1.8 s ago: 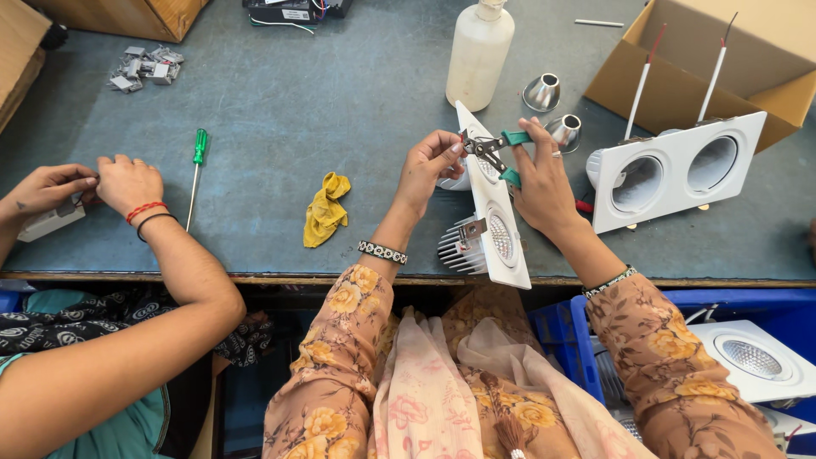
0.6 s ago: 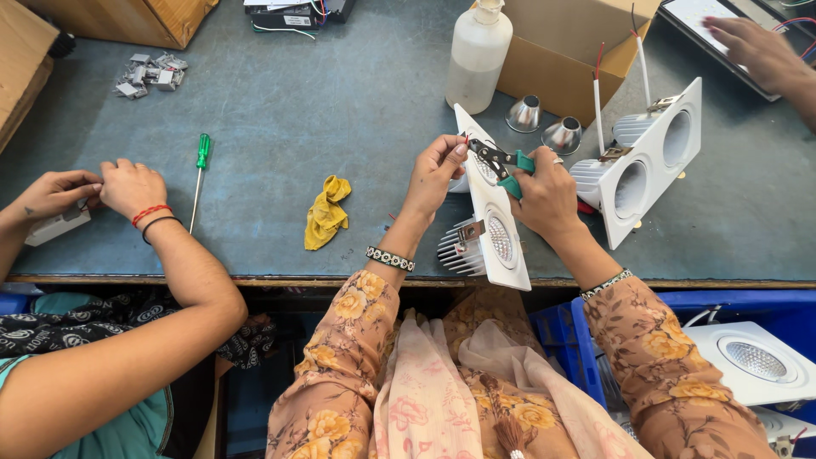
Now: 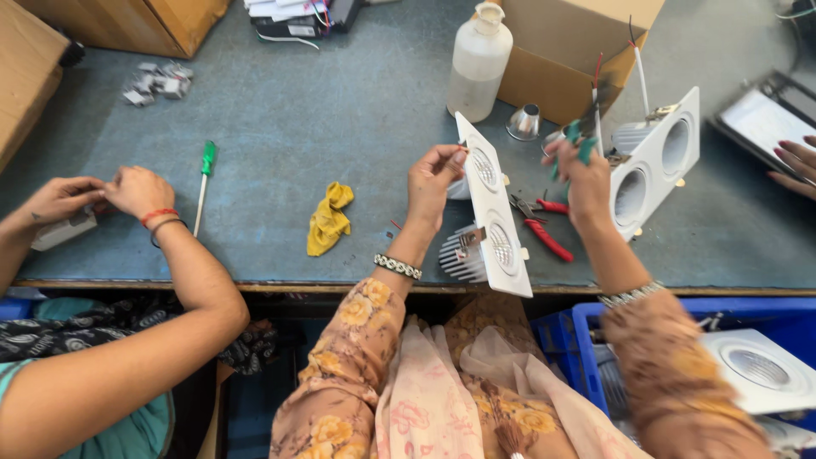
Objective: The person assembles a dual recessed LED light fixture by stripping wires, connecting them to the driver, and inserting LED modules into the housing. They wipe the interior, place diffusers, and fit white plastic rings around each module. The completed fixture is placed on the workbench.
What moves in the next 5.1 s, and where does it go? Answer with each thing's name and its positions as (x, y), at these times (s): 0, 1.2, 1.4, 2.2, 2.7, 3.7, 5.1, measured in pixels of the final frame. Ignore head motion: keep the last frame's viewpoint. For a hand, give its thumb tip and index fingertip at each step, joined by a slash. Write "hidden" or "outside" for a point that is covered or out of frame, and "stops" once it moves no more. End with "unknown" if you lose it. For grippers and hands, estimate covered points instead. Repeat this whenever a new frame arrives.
white dual LED fixture: (491, 208) (490, 208) (490, 207) (489, 208) (490, 211) (477, 202) (178, 110)
green-handled wire stripper: (580, 134) (491, 167) (491, 167) (496, 172) (496, 172) (603, 234) (680, 272)
left hand: (463, 150)/(466, 150) (449, 164)/(457, 163) (449, 165)/(456, 165) (450, 168)/(455, 169) (458, 162)/(465, 170) (468, 188)/(463, 200) (614, 186)/(587, 195)
right hand: (562, 142)/(550, 151) (509, 196)/(487, 169) (510, 198)/(488, 168) (506, 194)/(503, 179) (499, 193)/(495, 191) (598, 235)/(591, 260) (660, 275)/(651, 279)

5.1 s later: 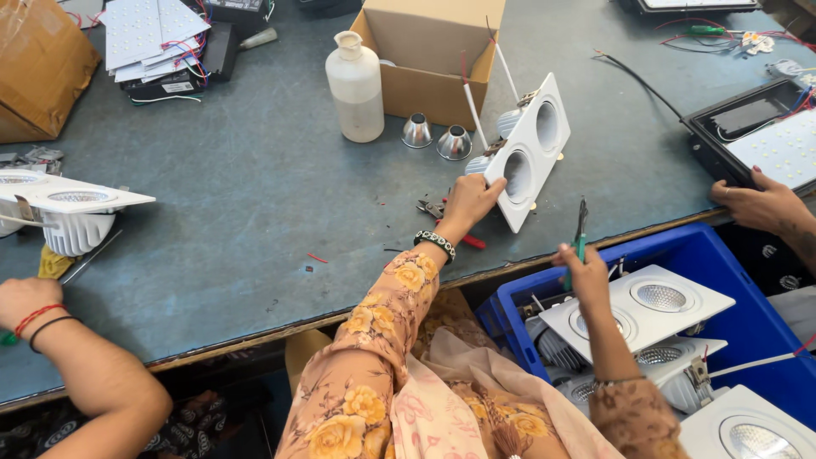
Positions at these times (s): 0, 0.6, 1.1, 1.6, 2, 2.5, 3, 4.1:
white dual LED fixture: (530, 150) (447, 215) (357, 235) (362, 234) (375, 226) (369, 240) (364, 237) (342, 245)
green-handled wire stripper: (579, 240) (575, 201) stops
yellow cloth: (54, 263) (54, 263) (54, 263) (54, 263) (54, 263) (54, 263) outside (321, 228)
left hand: (504, 177)/(487, 190) (371, 203)/(377, 215) (268, 202)/(267, 206) (260, 258)/(258, 255) (254, 251)/(253, 249) (39, 249)/(12, 226) outside (317, 240)/(307, 226)
right hand: (563, 247)/(558, 252) (541, 199)/(521, 185) (435, 240)/(442, 214) (461, 244)/(459, 237) (443, 250)/(438, 221) (443, 247)/(447, 219) (438, 242)/(440, 215) (424, 246)/(425, 239)

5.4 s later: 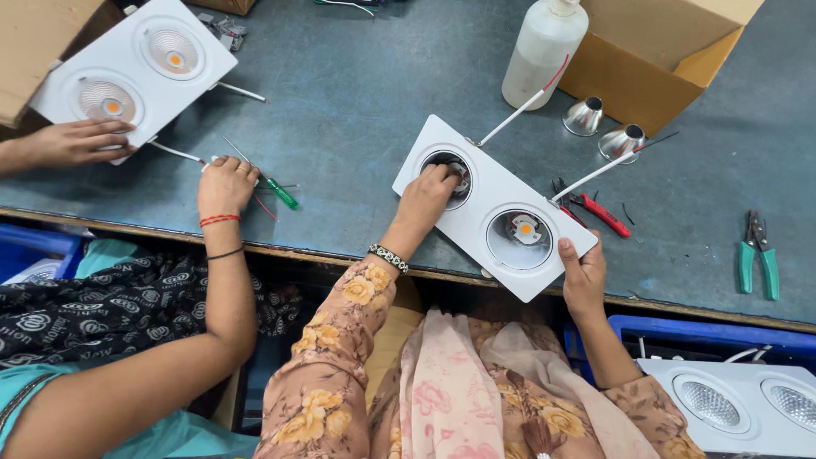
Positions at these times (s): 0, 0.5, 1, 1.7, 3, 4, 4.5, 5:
left hand: (450, 184)/(456, 180) (451, 176)/(452, 173) (455, 173)/(454, 161) (455, 167)/(448, 157) (454, 169)/(452, 161) (452, 169)/(456, 160) (445, 167)/(443, 149) (453, 162)/(461, 152)

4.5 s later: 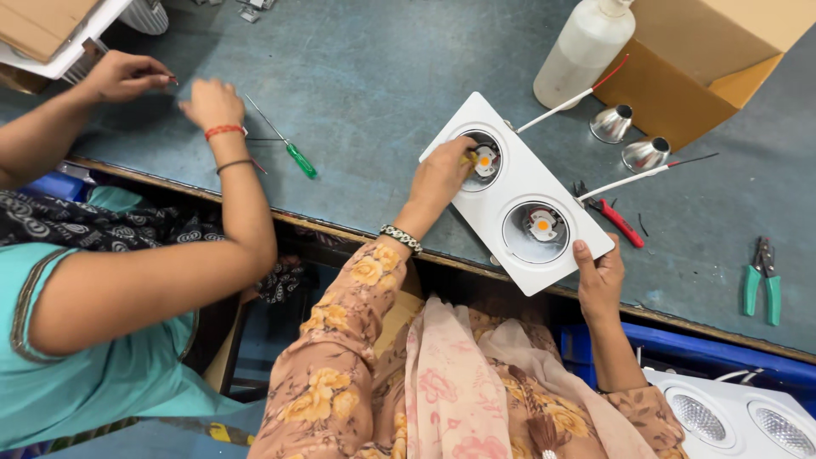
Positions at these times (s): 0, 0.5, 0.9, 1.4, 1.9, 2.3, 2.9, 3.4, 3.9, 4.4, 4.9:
yellow cloth: (472, 158) (475, 171) (477, 181) (481, 194) hidden hidden hidden hidden hidden (542, 225) (537, 219)
left hand: (470, 162)/(470, 143) (478, 157)/(487, 148) (481, 161)/(491, 151) (493, 184)/(494, 178) (540, 227)/(541, 223) (541, 225)/(536, 222) (523, 241)/(524, 233) (527, 235)/(531, 224) (518, 236)/(515, 231) (533, 242)/(548, 222) (529, 232)/(536, 216)

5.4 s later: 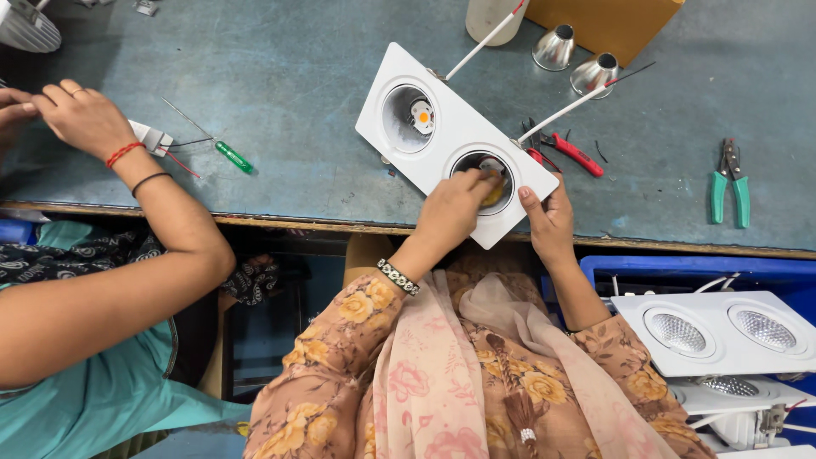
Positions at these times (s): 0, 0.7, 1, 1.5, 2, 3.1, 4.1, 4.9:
white dual LED fixture: (449, 147) (398, 174) (430, 155) (460, 142) (459, 142) (459, 150) (469, 132) (482, 122)
yellow cloth: (492, 190) (476, 194) (470, 196) (490, 180) (490, 176) (322, 164) stops
silver reflector cone: (594, 75) (594, 75) (594, 75) (594, 75) (594, 75) (594, 75) (611, 69) (654, 231)
left hand: (476, 200)/(496, 180) (457, 225)/(466, 209) (464, 219)/(481, 203) (491, 187)/(498, 185) (482, 180)/(497, 168) (419, 196)/(413, 173) (412, 174)/(403, 147) (440, 227)/(421, 196)
right hand: (524, 189)/(528, 183) (479, 205)/(479, 190) (509, 200)/(510, 185) (533, 185)/(539, 174) (536, 183)/(540, 178) (522, 167)/(531, 164) (589, 85)/(634, 64) (650, 235)/(646, 183)

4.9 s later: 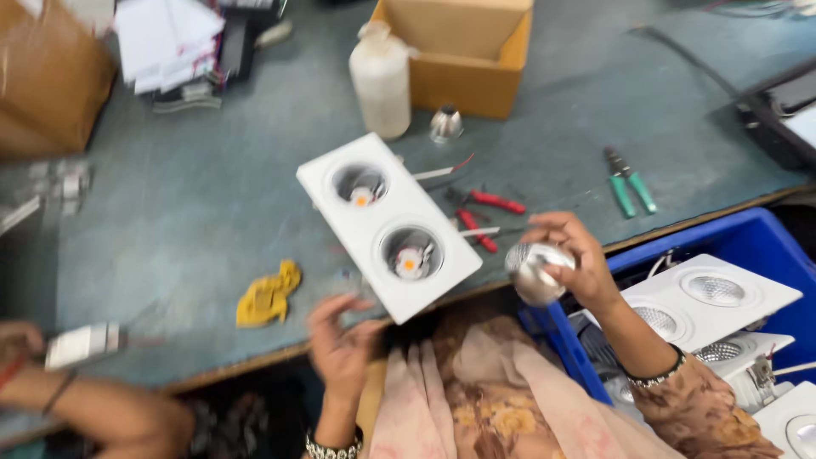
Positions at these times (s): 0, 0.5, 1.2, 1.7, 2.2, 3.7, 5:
white dual LED fixture: (386, 224) (386, 224) (386, 224) (376, 212) (368, 211) (376, 219) (389, 219)
silver reflector cone: (539, 272) (435, 330) (407, 245) (404, 245) (401, 245) (406, 254) (417, 256)
left hand: (375, 319)/(352, 296) (454, 362)/(426, 308) (379, 285)/(354, 261) (366, 278)/(355, 263) (384, 287)/(370, 257) (382, 248)/(369, 230) (345, 248)/(338, 228)
right hand: (546, 271)/(534, 225) (454, 366)/(432, 284) (417, 275)/(396, 231) (415, 275)/(392, 235) (401, 272)/(398, 238) (442, 286)/(416, 273) (452, 128)/(461, 112)

